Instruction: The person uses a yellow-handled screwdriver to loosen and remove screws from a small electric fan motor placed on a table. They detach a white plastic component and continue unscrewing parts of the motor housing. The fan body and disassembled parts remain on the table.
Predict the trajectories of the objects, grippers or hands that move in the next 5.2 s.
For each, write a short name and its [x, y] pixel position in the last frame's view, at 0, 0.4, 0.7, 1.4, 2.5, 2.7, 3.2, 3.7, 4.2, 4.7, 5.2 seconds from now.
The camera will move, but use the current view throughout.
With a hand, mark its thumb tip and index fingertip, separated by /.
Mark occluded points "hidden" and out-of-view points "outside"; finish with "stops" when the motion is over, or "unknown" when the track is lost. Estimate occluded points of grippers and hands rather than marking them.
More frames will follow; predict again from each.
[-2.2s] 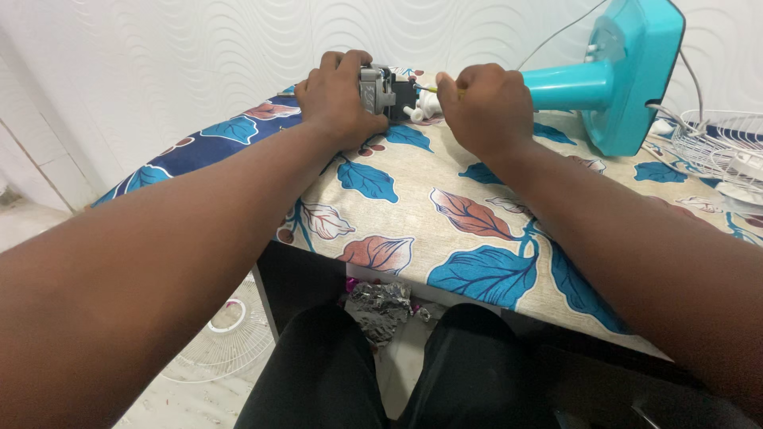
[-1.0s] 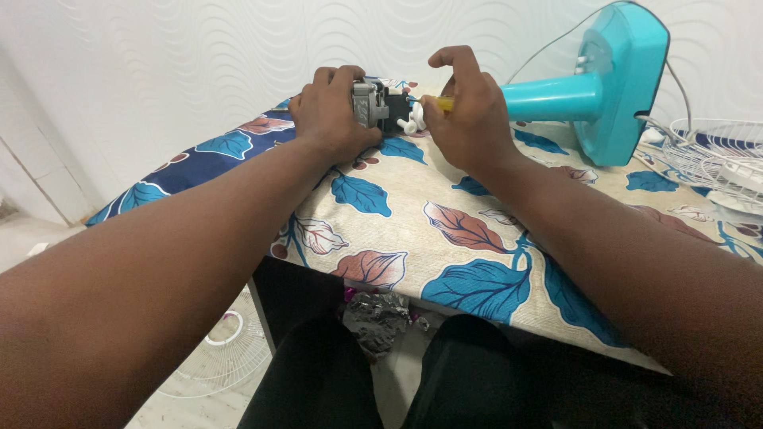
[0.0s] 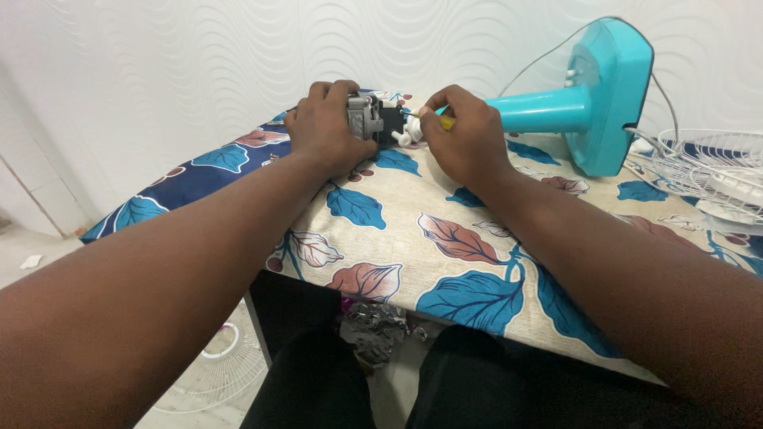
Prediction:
yellow-handled screwdriver: [441, 120] [440, 126] [435, 115] [423, 116] [437, 116] [432, 112] [424, 90] [422, 99] [419, 108] [417, 117] hidden
left hand: [370, 152]/[354, 90] [379, 146]/[348, 97] [373, 141]/[353, 91] [390, 145]/[362, 91] [388, 143]/[360, 92] [389, 141]/[362, 92] [387, 142]/[362, 93] [377, 141]/[359, 91] [366, 128]/[354, 84] [367, 126]/[356, 82] [375, 122]/[356, 85]
right hand: [423, 111]/[431, 110] [425, 124]/[423, 113] [442, 113]/[441, 108] [400, 126]/[401, 115] [410, 126]/[421, 129] [405, 118]/[413, 122] [401, 118]/[412, 119] [417, 118]/[425, 109] [421, 124]/[421, 137] [418, 125]/[421, 129] [413, 119]/[422, 120]

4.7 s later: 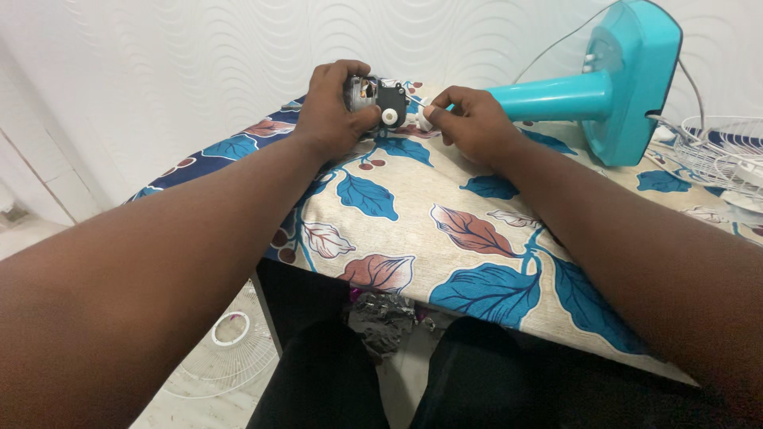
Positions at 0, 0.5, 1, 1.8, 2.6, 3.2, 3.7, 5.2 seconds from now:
left hand: [375, 115]/[364, 69] [384, 110]/[363, 72] [397, 114]/[367, 77] [393, 114]/[366, 77] [389, 119]/[359, 75] [382, 126]/[363, 75] [378, 128]/[364, 74] [375, 128]/[361, 75]
right hand: [428, 113]/[431, 117] [423, 107]/[432, 108] [425, 101]/[430, 100] [420, 109]/[426, 117] [426, 110]/[428, 101] [423, 105]/[427, 94] [425, 112]/[426, 100] [424, 113]/[419, 91]

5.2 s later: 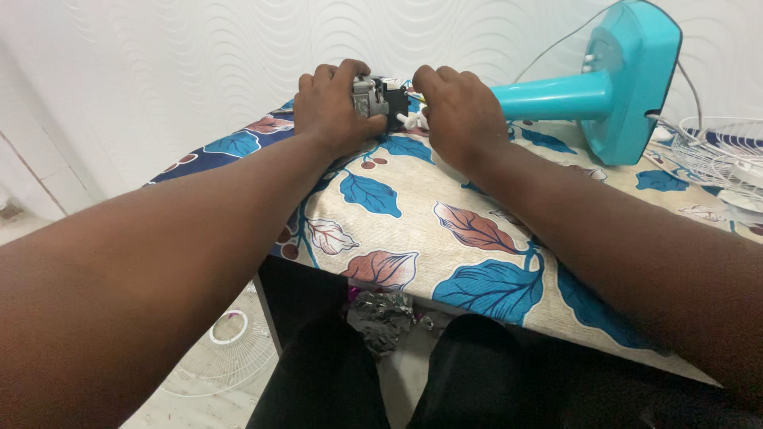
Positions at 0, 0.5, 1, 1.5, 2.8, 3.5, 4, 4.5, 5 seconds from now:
right hand: [426, 110]/[420, 88] [421, 102]/[428, 83] [420, 109]/[433, 99] [428, 98]/[435, 94] [425, 111]/[409, 75] [425, 112]/[411, 73] [428, 113]/[414, 80] [419, 113]/[414, 78] [425, 105]/[436, 84]

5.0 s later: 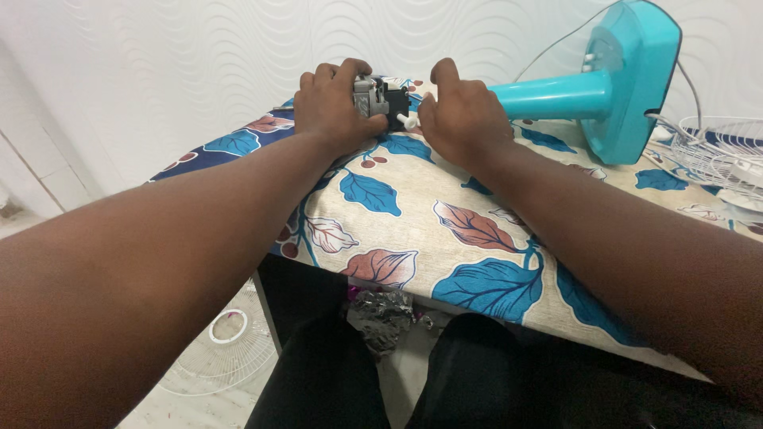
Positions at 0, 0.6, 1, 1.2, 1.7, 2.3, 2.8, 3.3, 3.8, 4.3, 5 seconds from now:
yellow-handled screwdriver: [420, 98] [438, 109] [438, 103] [439, 106] [452, 107] [450, 107] [420, 105] [422, 113] [419, 114] [416, 115] [411, 112]
left hand: [377, 125]/[364, 72] [375, 124]/[370, 74] [378, 121]/[382, 81] [384, 123]/[375, 93] [368, 123]/[391, 84] [393, 115]/[387, 85] [395, 114]/[394, 95] [402, 123]/[396, 103] [392, 114]/[389, 97] [393, 117]/[392, 97] [399, 117]/[395, 98]
right hand: [427, 103]/[439, 82] [429, 118]/[437, 102] [443, 106]/[446, 107] [442, 109]/[446, 108] [432, 106]/[447, 107] [428, 106]/[445, 105] [429, 106]/[436, 104] [403, 123]/[442, 128] [411, 117]/[431, 135] [422, 118]/[436, 130] [419, 116]/[433, 123]

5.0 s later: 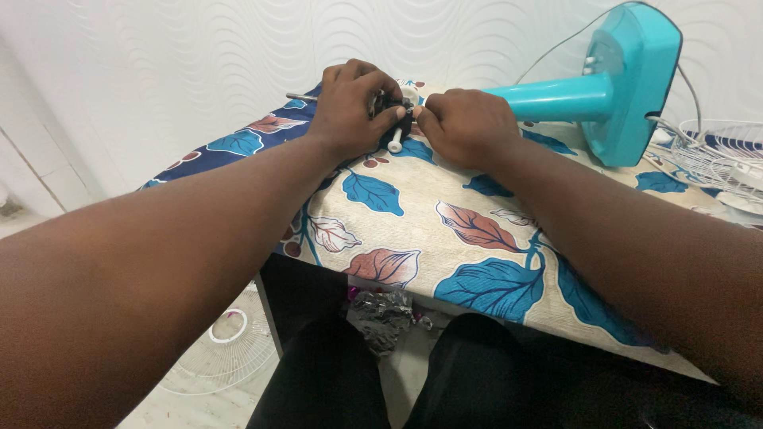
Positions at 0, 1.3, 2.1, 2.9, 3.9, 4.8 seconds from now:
yellow-handled screwdriver: [411, 110] [417, 109] [448, 147] [437, 127] [415, 105] [435, 125]
left hand: [399, 115]/[395, 96] [386, 114]/[388, 68] [398, 121]/[378, 66] stops
right hand: [419, 114]/[434, 121] [424, 113]/[430, 124] [425, 121]/[425, 125] [423, 112]/[417, 123] [417, 120]/[425, 114] [423, 108]/[419, 120]

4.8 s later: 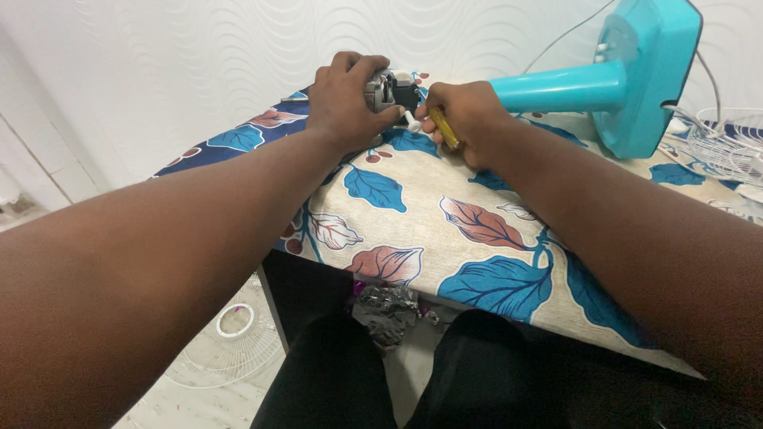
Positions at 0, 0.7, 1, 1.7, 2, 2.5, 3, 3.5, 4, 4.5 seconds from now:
yellow-handled screwdriver: [440, 122] [434, 122] [421, 100] [441, 132] [422, 98] [427, 104] [433, 101] [414, 98] [416, 100] [421, 97]
right hand: [428, 104]/[424, 117] [425, 107]/[422, 115] [426, 112]/[427, 105] [423, 106]/[424, 111] [426, 113]/[430, 103] [426, 111]/[431, 102] [436, 107]/[438, 99] [422, 103]/[433, 101] [424, 102]/[434, 97] [402, 107]/[426, 112]

